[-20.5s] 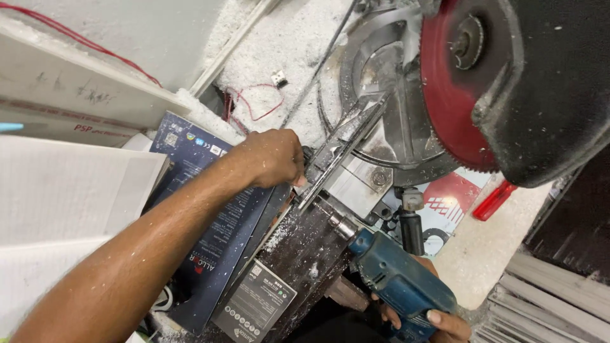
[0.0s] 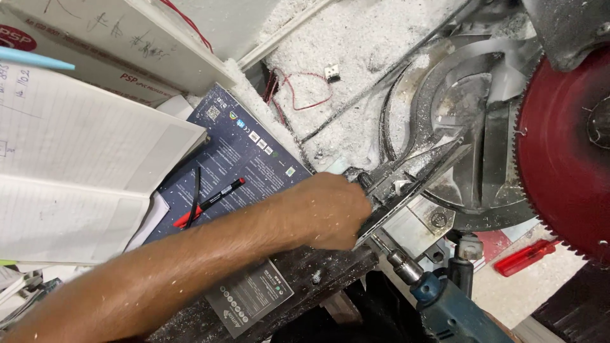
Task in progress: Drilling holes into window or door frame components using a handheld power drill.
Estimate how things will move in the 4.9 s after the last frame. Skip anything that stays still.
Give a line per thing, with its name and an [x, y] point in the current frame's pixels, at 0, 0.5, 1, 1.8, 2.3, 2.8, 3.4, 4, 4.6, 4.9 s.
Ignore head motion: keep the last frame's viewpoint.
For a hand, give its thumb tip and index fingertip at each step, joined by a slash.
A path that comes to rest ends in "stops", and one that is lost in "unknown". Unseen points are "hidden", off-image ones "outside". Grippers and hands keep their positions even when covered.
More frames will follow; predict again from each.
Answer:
blue power drill: hidden hidden outside outside outside outside outside [586, 321] [557, 285] [553, 281]
left hand: [341, 230]/[337, 224] [337, 223]/[338, 215] [330, 223]/[323, 216] [335, 222]/[324, 216] [340, 228]/[322, 219] [310, 266]/[295, 264] [358, 252]/[344, 228] [356, 239]/[340, 217] [337, 198]/[332, 203] [332, 198]/[324, 201]

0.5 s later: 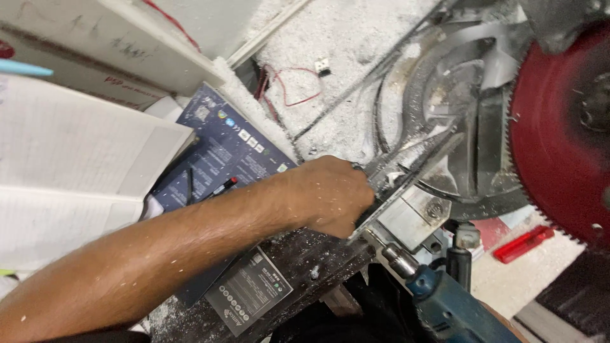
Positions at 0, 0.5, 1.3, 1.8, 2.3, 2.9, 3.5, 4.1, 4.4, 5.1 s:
blue power drill: hidden outside [451, 342] outside outside [561, 335] [597, 310] [567, 275] [563, 271] outside
left hand: [337, 222]/[338, 213] [330, 222]/[323, 215] [335, 220]/[323, 214] [340, 226]/[322, 217] [312, 264]/[297, 263] [360, 250]/[345, 226] [357, 236]/[341, 214] [338, 195]/[332, 200] [332, 194]/[324, 198] [358, 237]/[351, 221]

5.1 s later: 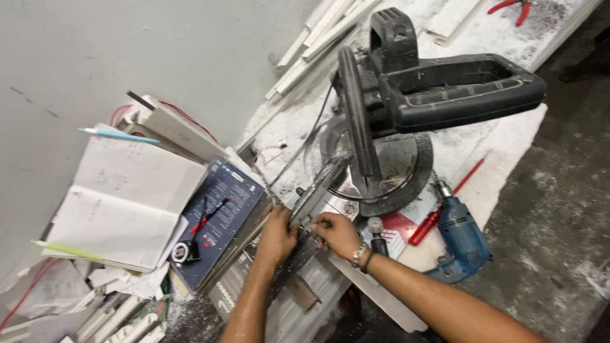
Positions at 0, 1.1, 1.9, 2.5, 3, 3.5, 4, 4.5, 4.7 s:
blue power drill: [460, 238] [460, 238] [460, 238] [500, 247] [468, 231] [461, 216] stops
long red screwdriver: [446, 200] [446, 200] [446, 200] [459, 206] [440, 232] [372, 242] [422, 236] [364, 253] [363, 254]
left hand: [295, 226]/[290, 217] [296, 227]/[291, 213] [295, 226]/[284, 211] [432, 239]/[429, 233] [402, 295]/[394, 284] [378, 318]/[375, 303] [301, 243]/[283, 229] [302, 219]/[294, 205] [301, 219]/[294, 206]
right hand: [314, 228]/[313, 227] [368, 228]/[372, 228] [420, 231]/[434, 237] [476, 243]/[525, 221] [453, 219]/[485, 202] [381, 268]/[373, 277] [451, 281]/[455, 266] [397, 284]/[396, 267] [397, 285]/[396, 268]

